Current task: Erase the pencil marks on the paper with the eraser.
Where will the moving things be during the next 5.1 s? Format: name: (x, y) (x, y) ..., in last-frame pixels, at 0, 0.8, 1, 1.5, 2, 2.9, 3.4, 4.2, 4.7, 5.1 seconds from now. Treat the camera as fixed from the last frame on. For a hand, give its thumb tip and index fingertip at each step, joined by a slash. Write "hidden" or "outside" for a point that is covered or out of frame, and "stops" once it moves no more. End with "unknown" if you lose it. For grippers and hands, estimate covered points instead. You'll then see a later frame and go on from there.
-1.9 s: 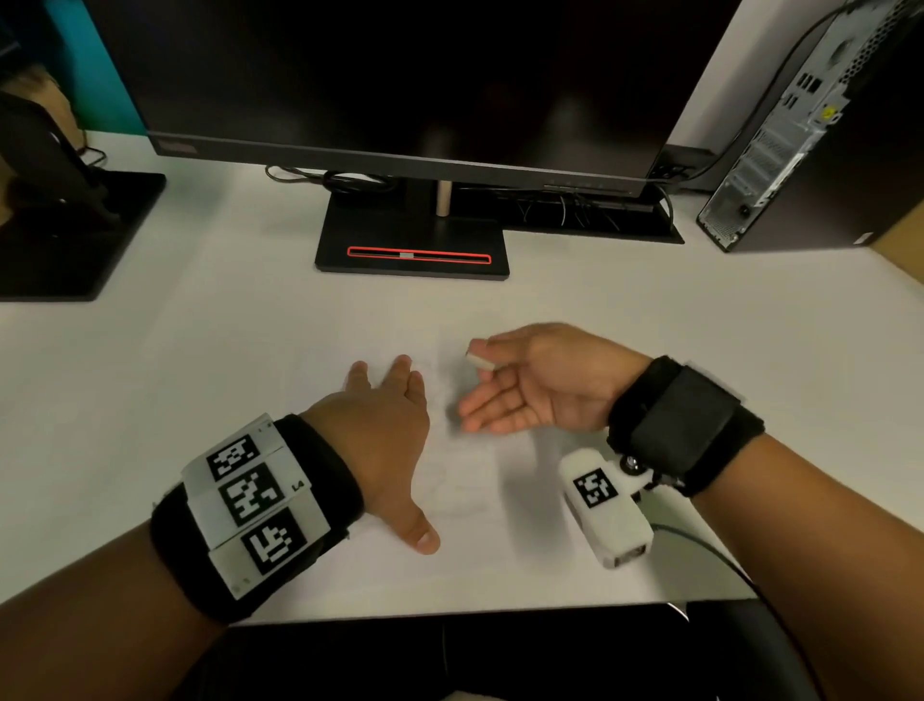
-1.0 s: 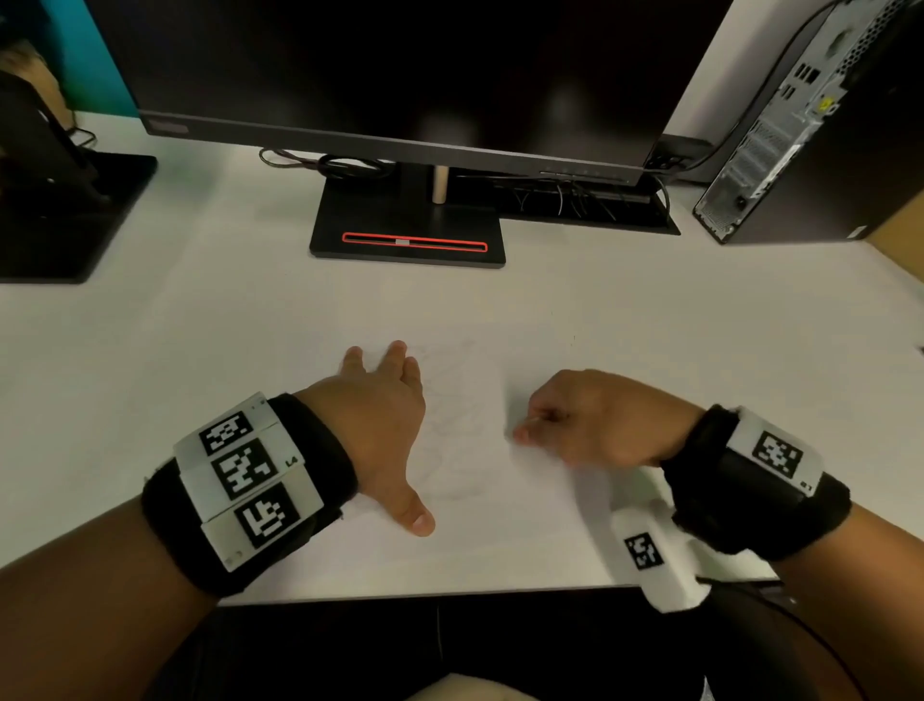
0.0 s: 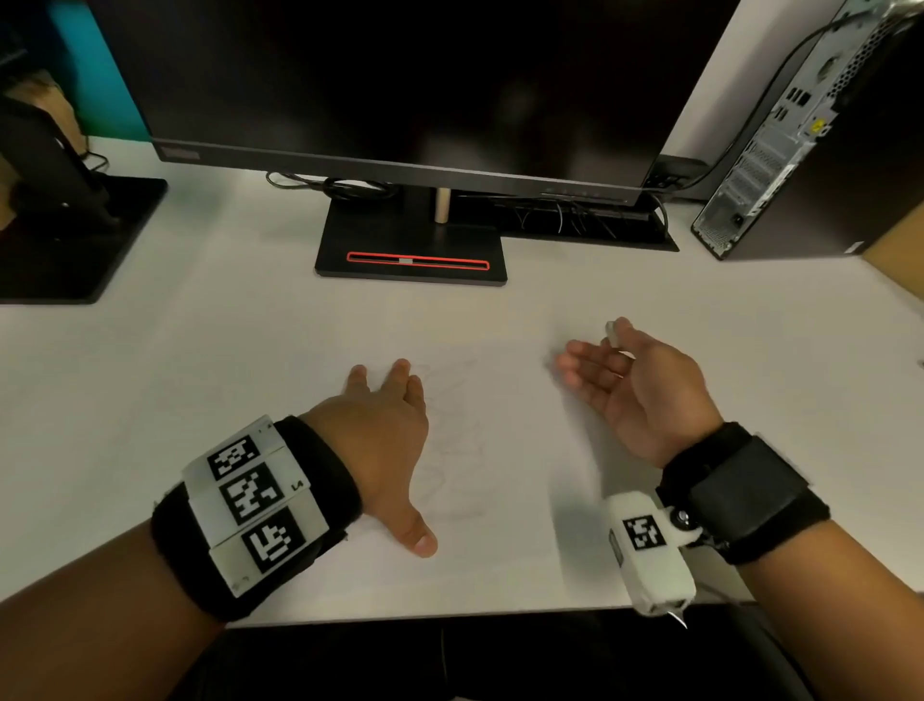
left hand: (428, 555)/(412, 379) (428, 571)/(416, 385) (428, 571)/(416, 386) (445, 496)/(415, 394) (436, 485)/(436, 352) stops
right hand: (613, 324)/(603, 341) (489, 353)/(523, 385) (491, 348)/(523, 380) (490, 353)/(519, 387) (477, 354)/(506, 390) (453, 375)/(492, 404) (458, 376)/(501, 402) (452, 369)/(498, 390) (460, 366)/(500, 389) (454, 385)/(496, 403)

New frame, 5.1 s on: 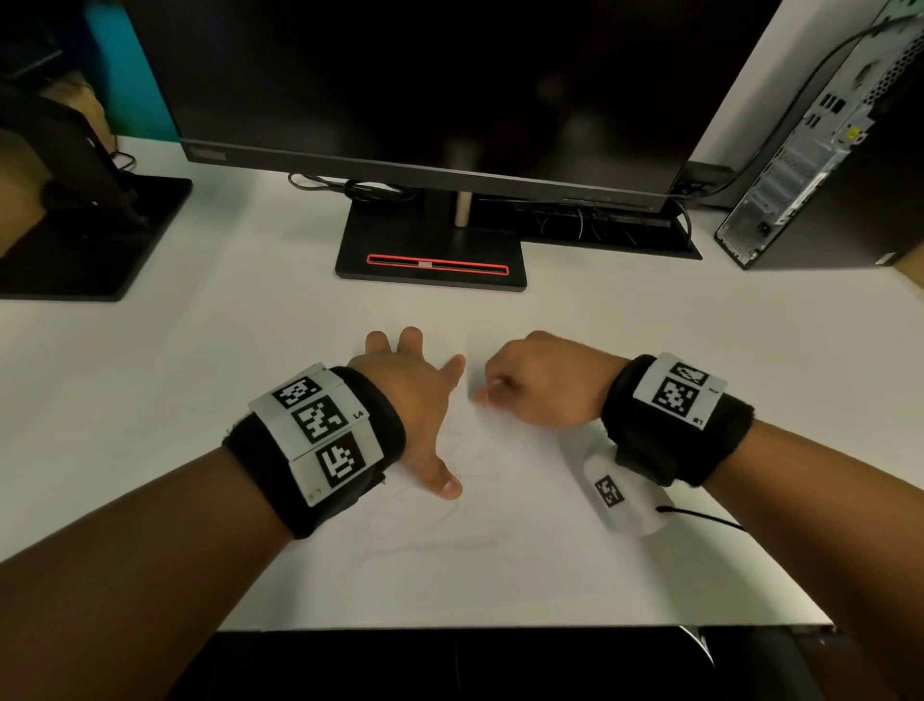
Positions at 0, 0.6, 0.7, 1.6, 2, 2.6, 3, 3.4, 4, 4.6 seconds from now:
small white eraser: hidden hidden hidden hidden hidden hidden hidden (489, 488) (496, 510) (509, 518)
left hand: (452, 494)/(455, 360) (456, 489)/(449, 389) (454, 502)/(454, 382) (450, 534)/(455, 383) (450, 535)/(455, 381) (450, 533)/(457, 398) (441, 582)/(461, 398) (439, 584)/(460, 399) (440, 585)/(459, 398) (446, 579)/(458, 393)
right hand: (473, 391)/(515, 411) (488, 398)/(530, 414) (477, 418)/(525, 428) (481, 445)/(526, 453) (482, 449)/(521, 453) (481, 461)/(530, 464) (482, 440)/(533, 448) (476, 489)/(526, 493) (480, 512)/(526, 518) (490, 524)/(539, 528)

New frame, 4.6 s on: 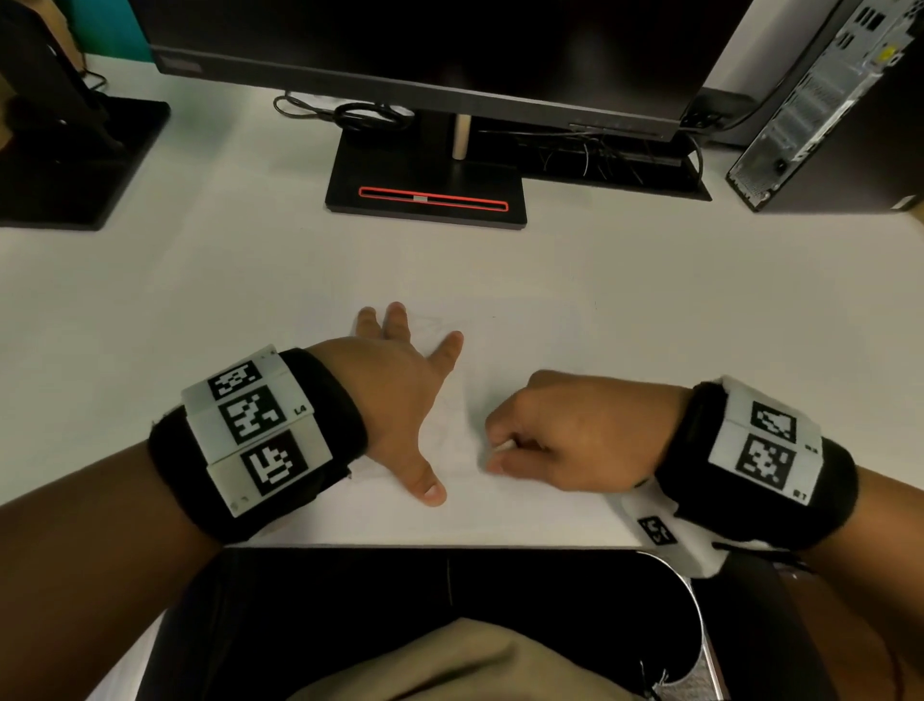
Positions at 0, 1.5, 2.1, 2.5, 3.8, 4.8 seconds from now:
small white eraser: (501, 448) (477, 471) (479, 445) (496, 412) hidden hidden
right hand: (482, 453)/(530, 457) (462, 469)/(505, 472) (463, 448)/(513, 451) (477, 416)/(526, 423) (469, 363)/(516, 380) (478, 344)/(527, 366)

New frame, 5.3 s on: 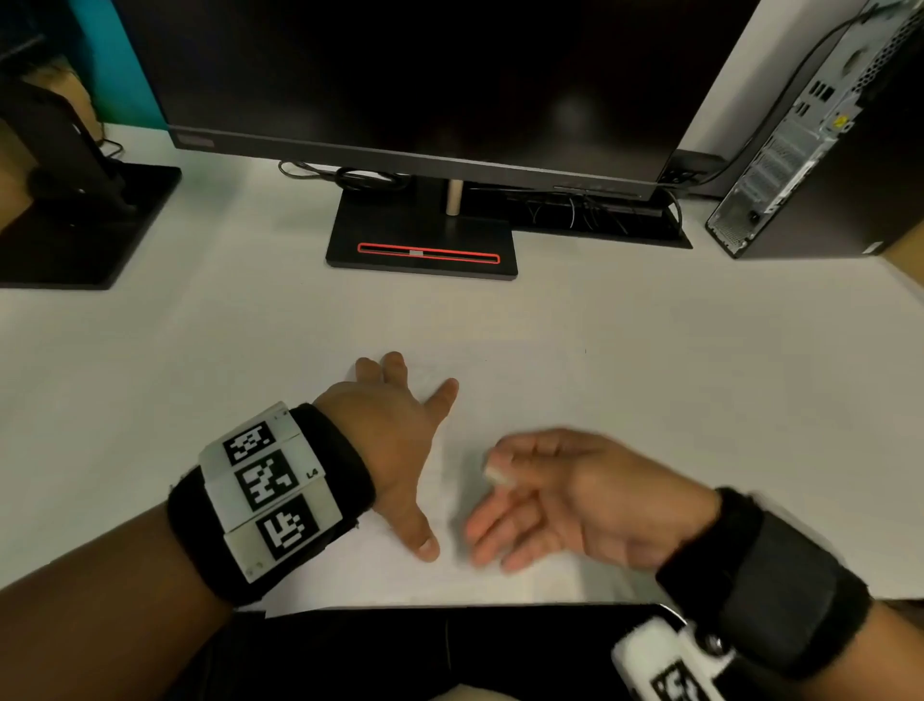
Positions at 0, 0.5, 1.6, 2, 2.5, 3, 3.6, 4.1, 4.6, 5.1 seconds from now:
small white eraser: (497, 474) (491, 465) (481, 395) (522, 344) (513, 437) (432, 421) (483, 381) (471, 378) stops
left hand: (427, 556)/(452, 378) (429, 566)/(461, 378) (429, 577)/(419, 382) (429, 578)/(415, 380) (429, 578)/(405, 378) (408, 539)/(386, 358) (404, 539)/(428, 372) stops
right hand: (487, 461)/(488, 487) (489, 438)/(482, 464) (475, 385)/(453, 424) (518, 338)/(499, 370) (508, 418)/(509, 433) (424, 404)/(422, 431) (481, 374)/(488, 402) (472, 369)/(492, 381) (470, 357)/(491, 372) (475, 350)/(503, 370)

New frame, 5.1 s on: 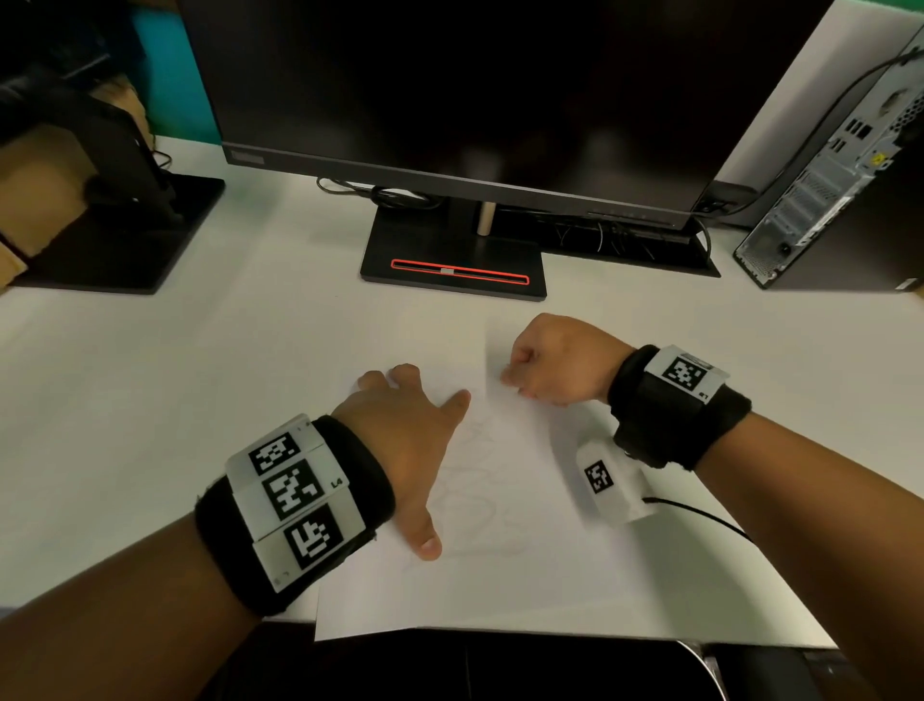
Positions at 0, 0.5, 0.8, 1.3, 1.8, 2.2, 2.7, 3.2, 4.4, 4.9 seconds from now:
small white eraser: (502, 393) (504, 391) (500, 394) (499, 420) (493, 442) (507, 419) (507, 431) (505, 448) hidden hidden
right hand: (505, 370)/(532, 391) (499, 384)/(520, 404) (495, 388)/(518, 410) (495, 411)/(523, 432) (487, 425)/(518, 447) (503, 408)/(533, 429) (499, 418)/(528, 441) (500, 438)/(538, 462) (491, 440)/(535, 461) (486, 451)/(530, 469)

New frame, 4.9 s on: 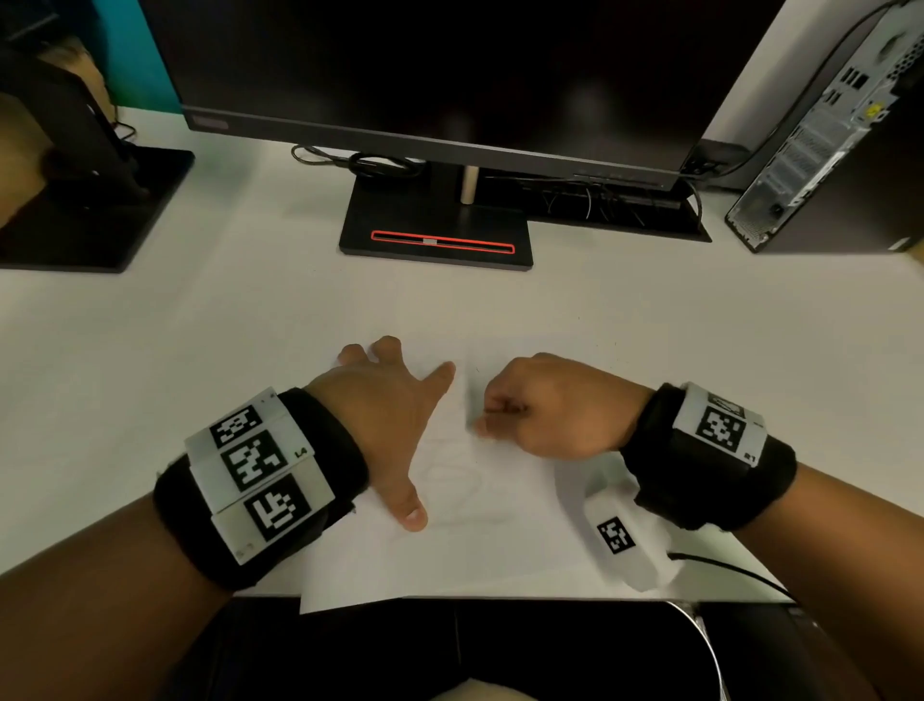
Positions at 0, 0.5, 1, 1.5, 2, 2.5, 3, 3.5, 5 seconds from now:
left hand: (414, 527)/(448, 360) (412, 529)/(448, 361) (413, 523)/(460, 362) (421, 523)/(472, 375) (419, 525)/(471, 375) (418, 524)/(471, 374) (419, 524)/(470, 375) (420, 523)/(471, 375) (418, 524)/(458, 366)
right hand: (471, 422)/(517, 438) (483, 455)/(539, 467) (488, 484)/(543, 492) (492, 497)/(552, 505) (506, 500)/(565, 509) (503, 495)/(563, 507) (497, 484)/(554, 497) (483, 485)/(540, 496) (468, 455)/(521, 472)

